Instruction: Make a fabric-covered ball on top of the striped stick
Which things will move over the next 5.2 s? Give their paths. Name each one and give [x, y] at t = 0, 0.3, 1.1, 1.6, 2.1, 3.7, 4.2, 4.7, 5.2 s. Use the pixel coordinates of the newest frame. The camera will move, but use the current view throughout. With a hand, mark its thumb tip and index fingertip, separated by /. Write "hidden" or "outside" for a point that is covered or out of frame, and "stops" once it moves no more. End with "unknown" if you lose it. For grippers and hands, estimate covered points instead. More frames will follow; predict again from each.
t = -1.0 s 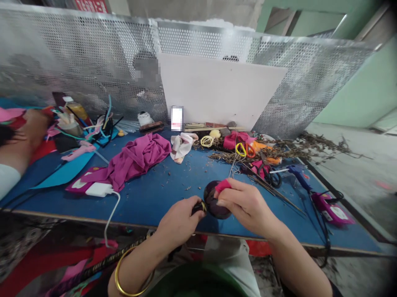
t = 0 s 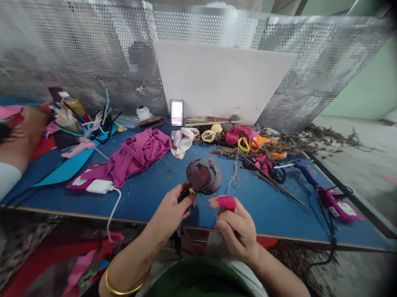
striped stick with camouflage fabric ball: [203, 177] [209, 180] [205, 184] [224, 210] [210, 183] hidden [220, 194] [215, 186] [213, 188]
thin grey string: [234, 179] [236, 179] [238, 179] [244, 166] [237, 176] [239, 170] [237, 171] [241, 175] [239, 176]
left hand: [202, 194]/[199, 192] [209, 198]/[204, 198] [199, 200]/[198, 198] [206, 219]/[207, 222] [201, 199]/[199, 200] unknown
right hand: [220, 220]/[215, 230] [214, 215]/[215, 236] [215, 221]/[214, 235] [197, 185]/[204, 193] [208, 201]/[214, 216] [214, 198]/[219, 205] [206, 193]/[204, 203] [227, 229]/[221, 244] [209, 238]/[213, 256]

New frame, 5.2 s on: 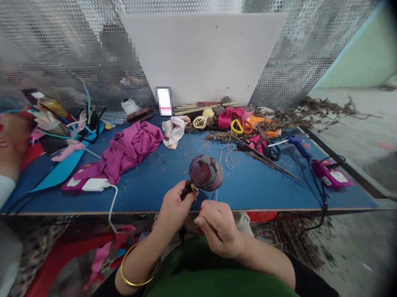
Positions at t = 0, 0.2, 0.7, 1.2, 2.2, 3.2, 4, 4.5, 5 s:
striped stick with camouflage fabric ball: [205, 173] [203, 173] [208, 197] [204, 170] [201, 172] [203, 172] [201, 174] [201, 176] [215, 196]
left hand: [197, 192]/[197, 188] [195, 189]/[196, 186] [196, 199]/[199, 198] [193, 191]/[192, 186] [195, 189]/[194, 185] [194, 192]/[194, 187] [194, 192]/[194, 188] [192, 192]/[193, 189] [197, 207]/[200, 207]
right hand: [199, 220]/[205, 235] [197, 215]/[203, 228] [198, 185]/[205, 195] [197, 182]/[198, 191] [197, 216]/[202, 228] unknown

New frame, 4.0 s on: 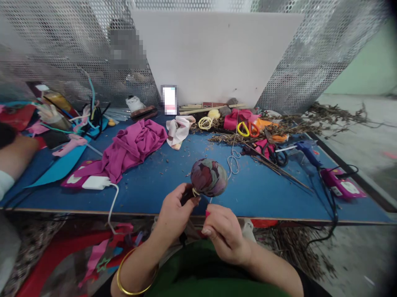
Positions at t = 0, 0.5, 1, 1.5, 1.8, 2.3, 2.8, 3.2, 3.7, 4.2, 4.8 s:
striped stick with camouflage fabric ball: [207, 178] [207, 179] [221, 202] [213, 183] [202, 175] [208, 183] [213, 207] [229, 219] [231, 220] [230, 228] [230, 220]
thin grey string: [233, 165] [233, 166] [239, 158] [234, 164] [231, 165] [231, 167] [235, 168] [235, 165] [234, 161] [233, 167] [233, 167]
left hand: [200, 197]/[200, 192] [197, 196]/[198, 192] [202, 212]/[205, 212] [199, 201]/[198, 195] [195, 195]/[197, 191] [199, 203]/[201, 194] [197, 215]/[205, 211] [203, 229]/[211, 221] [205, 231]/[214, 228] [206, 238]/[217, 240] [201, 231]/[212, 230]
right hand: [208, 230]/[209, 241] [200, 230]/[205, 240] [196, 181]/[208, 188] [197, 192]/[198, 194] [215, 225]/[212, 234] [214, 236]/[211, 250] [211, 200]/[210, 215] [196, 179]/[208, 188] [210, 177]/[217, 187] [225, 208]/[236, 217] [201, 184]/[204, 192]

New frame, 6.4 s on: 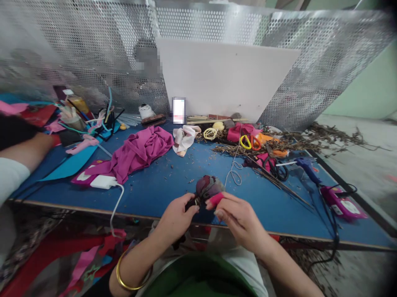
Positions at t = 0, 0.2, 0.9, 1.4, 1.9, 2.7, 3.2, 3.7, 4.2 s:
striped stick with camouflage fabric ball: [209, 191] [209, 193] [232, 223] [232, 222] [213, 185] [212, 183] [209, 186] [225, 210] [226, 191]
thin grey string: [234, 176] [235, 176] [237, 174] [236, 175] [236, 179] [235, 177] [236, 178] [241, 166] [237, 164]
right hand: [215, 212]/[213, 224] [213, 205]/[218, 218] [200, 189]/[210, 197] [203, 189]/[209, 197] [213, 194]/[220, 203] [220, 215]/[224, 238] [213, 223]/[215, 236] [206, 185]/[214, 194] [210, 196]/[211, 193]

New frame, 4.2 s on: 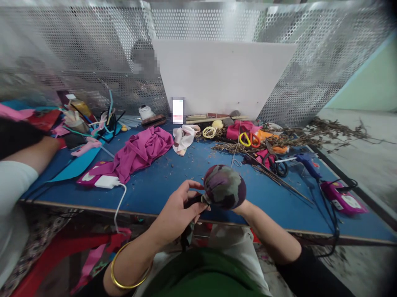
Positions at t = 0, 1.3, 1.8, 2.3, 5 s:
striped stick with camouflage fabric ball: [223, 187] [215, 178] [226, 182] [226, 184] [221, 188]
left hand: [209, 202]/[205, 194] [204, 196]/[204, 192] [210, 208]/[212, 192] [210, 227]/[220, 210] [210, 212]/[211, 198]
right hand: [209, 193]/[209, 190] [242, 184]/[228, 198] [234, 189]/[230, 191] [233, 193]/[231, 196] [229, 196]/[227, 197]

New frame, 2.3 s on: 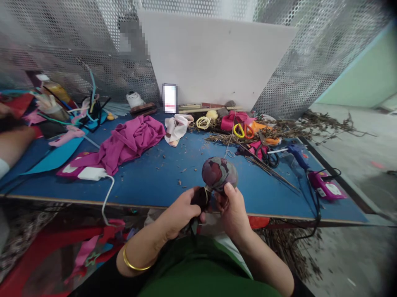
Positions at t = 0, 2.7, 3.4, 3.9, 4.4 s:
striped stick with camouflage fabric ball: [218, 175] [213, 179] [213, 175] [217, 200] [222, 191]
left hand: [201, 217]/[211, 200] [201, 203]/[203, 189] [201, 199]/[203, 191] [198, 210]/[203, 206] [196, 213]/[202, 201]
right hand: [225, 184]/[222, 186] [221, 186]/[218, 187] [215, 211]/[216, 227] [212, 186]/[209, 193] [203, 187]/[203, 190]

